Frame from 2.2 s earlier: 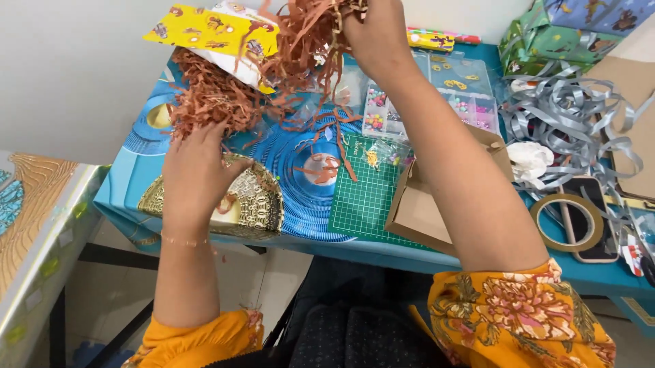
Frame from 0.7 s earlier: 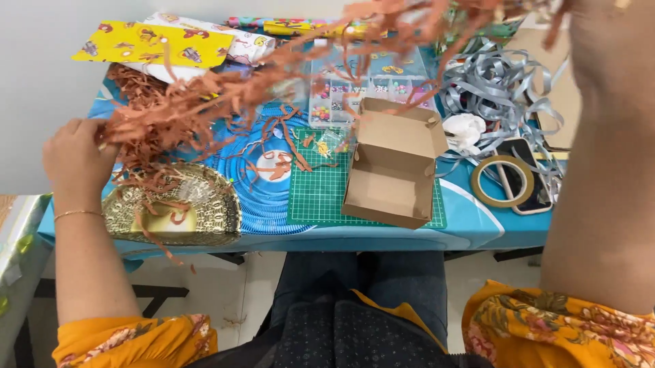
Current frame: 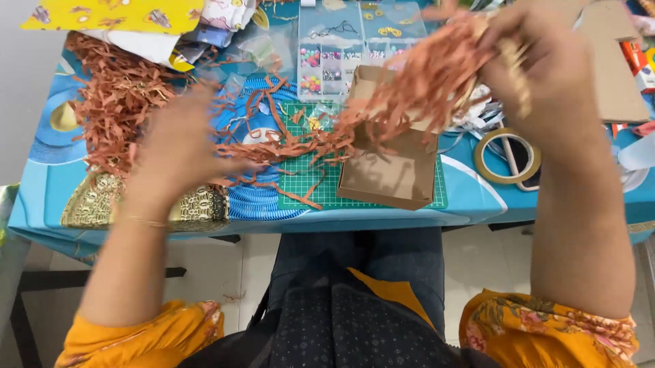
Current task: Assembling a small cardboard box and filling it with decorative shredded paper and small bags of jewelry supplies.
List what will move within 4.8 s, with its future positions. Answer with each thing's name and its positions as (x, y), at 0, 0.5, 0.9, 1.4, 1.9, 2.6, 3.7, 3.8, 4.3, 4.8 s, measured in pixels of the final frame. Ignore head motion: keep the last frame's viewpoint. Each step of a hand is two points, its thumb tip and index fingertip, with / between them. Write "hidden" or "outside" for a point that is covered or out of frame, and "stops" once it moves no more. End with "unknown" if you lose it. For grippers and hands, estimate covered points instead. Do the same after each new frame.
handful of rust-colored shredded paper: (425, 77) (366, 160) (372, 156) (372, 156) (393, 152) (375, 166) (385, 162) stops
large pile of rust-colored shredded paper: (121, 107) (121, 107) (121, 107) (121, 107) (119, 108) (112, 95) (112, 100) (120, 93) (139, 107) (139, 107)
left hand: (248, 161)/(190, 83) (273, 203)/(255, 124) (257, 166)/(252, 116) (208, 123)/(226, 114) (63, 107)/(75, 92) (157, 126)/(150, 65) (193, 122)/(207, 107) (165, 112)/(170, 110) (122, 138)/(85, 77) (341, 214)/(330, 128)
right hand: (488, 52)/(488, 49) (381, 165)/(365, 139) (273, 184)/(268, 146) (345, 73)/(321, 67) (523, 38)/(505, 41) (383, 170)/(381, 168) (472, 43)/(471, 39) (517, 60)/(515, 56) (426, 137)/(412, 130) (416, 169)/(397, 141)

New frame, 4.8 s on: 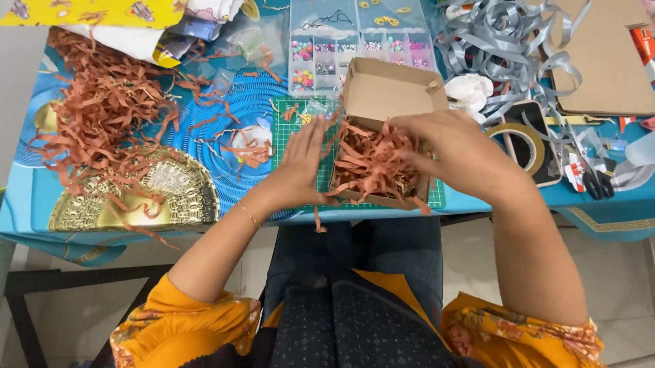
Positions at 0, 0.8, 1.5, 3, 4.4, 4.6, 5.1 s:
small brown cardboard box: (387, 135) (398, 135) (401, 129) (376, 139) stops
handful of rust-colored shredded paper: (375, 162) (387, 158) (396, 164) (371, 168) (388, 174) (390, 173) (380, 178)
left hand: (337, 213)/(324, 124) (345, 145)/(348, 148) (377, 146)/(373, 147) (341, 229)/(341, 201) (394, 186)/(397, 159) (387, 194)/(389, 163) (375, 190)/(382, 170)
right hand: (412, 166)/(393, 137) (397, 198)/(394, 186) (377, 198)/(367, 196) (357, 199)/(360, 188) (494, 173)/(492, 157) (464, 180)/(464, 163) (402, 167)/(403, 166)

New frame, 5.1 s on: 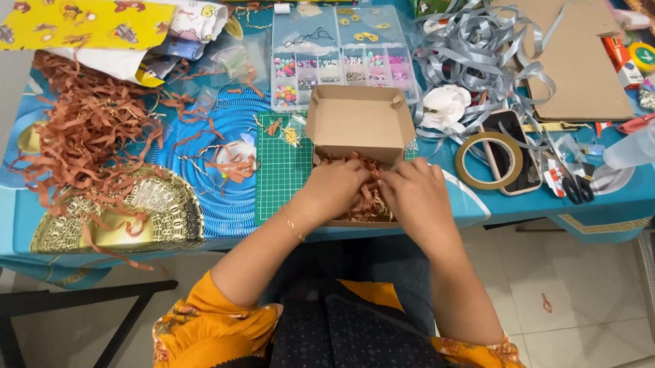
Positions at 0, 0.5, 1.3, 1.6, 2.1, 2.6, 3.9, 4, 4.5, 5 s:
small brown cardboard box: (359, 151) (359, 151) (354, 159) (354, 157) (353, 154) (353, 155) (286, 153) (284, 152) (278, 147) (284, 148)
handful of rust-colored shredded paper: (363, 189) (355, 188) (299, 181) stops
small bag of silver-pink beads: hidden hidden hidden hidden hidden hidden (409, 135) (401, 129) (262, 195) (263, 183)
left hand: (360, 201)/(366, 181) (349, 195)/(357, 171) (247, 179)/(247, 168) (220, 155)/(216, 141) (212, 122)/(216, 121) (237, 164)/(234, 145) (224, 162)/(225, 140) (227, 162)/(223, 138) (217, 169)/(217, 139) (233, 162)/(219, 137)
right hand: (383, 178)/(384, 176) (381, 191)/(362, 183) (359, 234)/(360, 219) (360, 229)/(361, 220) (362, 233)/(363, 225) (364, 228)/(362, 221) (416, 133)/(423, 132) (415, 125)/(417, 122) (274, 190)/(269, 166) (380, 124)/(378, 117)

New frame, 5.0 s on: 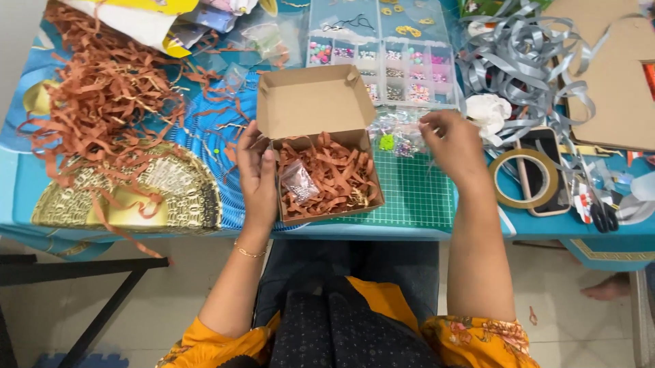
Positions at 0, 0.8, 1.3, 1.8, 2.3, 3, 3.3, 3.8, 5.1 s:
small bag of purple and white beads: (408, 141) (359, 164) (312, 186) (318, 184) stops
small bag of pastel beads: hidden hidden (422, 132) (421, 133) (390, 150) (339, 179) stops
small bag of multicolored beads: hidden hidden (429, 153) hidden hidden hidden (427, 136) (435, 143) (357, 183)
right hand: (419, 128)/(418, 120) (373, 153)/(372, 143) (333, 173)/(331, 151) (422, 148)/(434, 128) (396, 148)/(396, 142) (407, 139)/(409, 126) (424, 136)/(434, 130) (443, 142)/(447, 133) (438, 161)/(430, 149)

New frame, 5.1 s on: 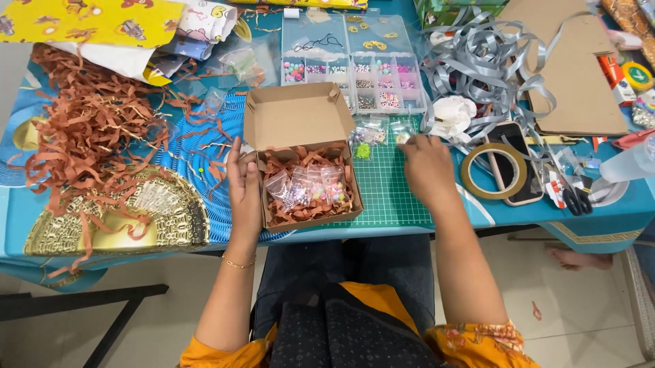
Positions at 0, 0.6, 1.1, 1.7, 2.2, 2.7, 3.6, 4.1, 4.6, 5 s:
small bag of gold beads: (402, 133) (395, 155) (270, 197) (273, 216) stops
small bag of lime green beads: (362, 150) (362, 150) (362, 150) (361, 150) (344, 167) (304, 211) stops
small bag of white letter beads: hidden (377, 133) (377, 133) (377, 133) (377, 133) (377, 133) (329, 198) (320, 203) stops
small bag of silver beads: hidden hidden hidden hidden hidden (367, 130) (367, 130) (367, 130) (376, 131) (393, 127)
right hand: (412, 161)/(404, 150) (398, 159)/(404, 153) (302, 196)/(287, 180) (369, 144)/(375, 124) (359, 155)/(357, 146) (398, 122)/(401, 103) (330, 179)/(322, 173) (361, 158)/(351, 138) (375, 133)/(385, 118) (390, 123)/(398, 118)

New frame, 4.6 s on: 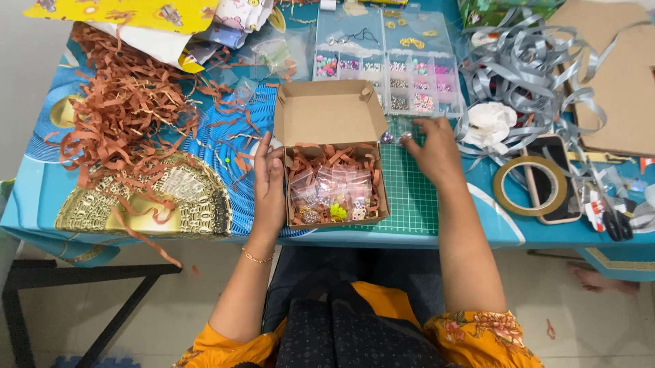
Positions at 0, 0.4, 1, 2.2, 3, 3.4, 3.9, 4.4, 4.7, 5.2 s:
small brown cardboard box: (332, 153) (333, 152) (330, 154) (331, 155) (332, 156) (295, 154) (306, 157) stops
small bag of silver beads: (405, 134) (425, 132) (303, 173) (284, 192) stops
small bag of metallic purple beads: (387, 137) (387, 137) (387, 137) (395, 138) (302, 187) stops
small bag of pink beads: hidden hidden hidden hidden hidden (366, 139) (374, 143) (322, 175) stops
small bag of magenta beads: hidden hidden hidden hidden hidden hidden hidden (372, 137) (375, 141) (388, 163)
left hand: (275, 160)/(265, 133) (275, 160)/(266, 134) (275, 160)/(271, 135) (285, 164)/(270, 138) (285, 166)/(271, 140) (241, 175)/(222, 151) (258, 174)/(241, 150) stops
right hand: (405, 136)/(416, 121) (423, 127)/(432, 123) (313, 176)/(300, 151) (400, 142)/(405, 137) (371, 163)/(377, 163) (381, 145)/(383, 139) (380, 144)/(384, 137) (403, 142)/(407, 127) (393, 160)/(375, 146) (391, 169)/(390, 156)

